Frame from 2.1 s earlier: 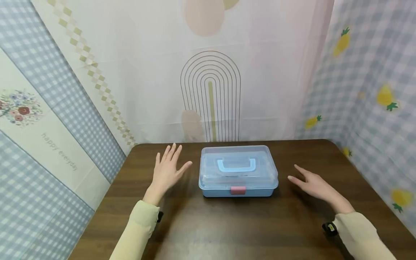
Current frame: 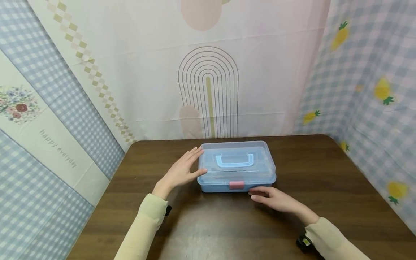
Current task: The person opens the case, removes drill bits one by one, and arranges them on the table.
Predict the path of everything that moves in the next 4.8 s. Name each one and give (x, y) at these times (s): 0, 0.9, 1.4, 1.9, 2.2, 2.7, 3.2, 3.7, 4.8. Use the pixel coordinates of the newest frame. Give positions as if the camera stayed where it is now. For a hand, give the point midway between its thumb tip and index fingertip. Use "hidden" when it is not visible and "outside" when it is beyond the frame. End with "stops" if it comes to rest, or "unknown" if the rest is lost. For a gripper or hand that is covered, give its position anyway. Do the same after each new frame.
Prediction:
right hand: (252, 193) (247, 194) (245, 193) (246, 191) (246, 189) stops

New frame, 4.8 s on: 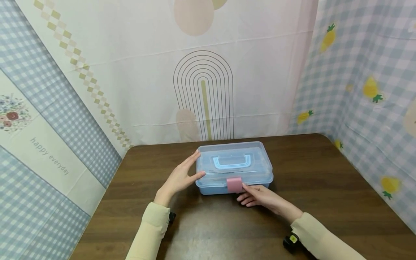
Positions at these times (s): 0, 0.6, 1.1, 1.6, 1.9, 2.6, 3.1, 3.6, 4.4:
right hand: (242, 189) (242, 189) (241, 192) (242, 194) (241, 195) (240, 200) (240, 202) stops

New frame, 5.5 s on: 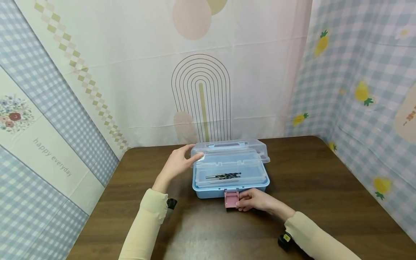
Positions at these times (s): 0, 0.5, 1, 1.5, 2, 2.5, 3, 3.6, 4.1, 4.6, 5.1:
blue plastic case with clear lid and pink latch: (231, 170) (230, 169) (230, 168) (231, 166) (230, 164) (230, 163) stops
left hand: (201, 148) (199, 143) (199, 139) (200, 137) (200, 136) (199, 134) (200, 130) (200, 126) (200, 125) (199, 121) (197, 119)

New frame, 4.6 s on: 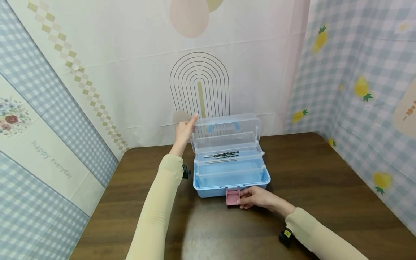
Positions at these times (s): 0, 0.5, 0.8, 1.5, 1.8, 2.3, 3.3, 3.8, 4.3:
left hand: (198, 120) (196, 118) (194, 118) (193, 123) (194, 127) (195, 130) (196, 137) (198, 143) (200, 143)

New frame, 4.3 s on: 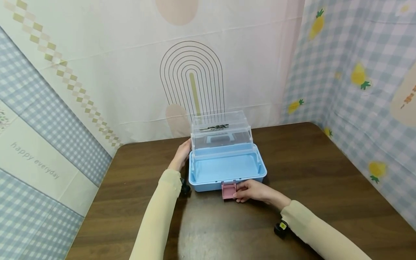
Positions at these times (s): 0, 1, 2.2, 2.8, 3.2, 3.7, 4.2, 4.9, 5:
left hand: (195, 138) (194, 141) (195, 149) (198, 162) stops
right hand: (235, 197) (236, 198) (237, 199) (236, 199) (237, 199) (237, 199) (253, 194) (297, 161) (298, 155)

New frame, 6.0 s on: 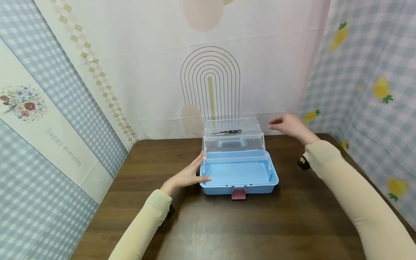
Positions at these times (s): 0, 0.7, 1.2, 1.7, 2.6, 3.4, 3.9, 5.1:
thin black and silver drill bit: hidden hidden hidden hidden hidden (233, 135) (232, 135) (238, 126)
right hand: (270, 125) (246, 124) (241, 129) (239, 132) (242, 133) (243, 136) (243, 136) (247, 127)

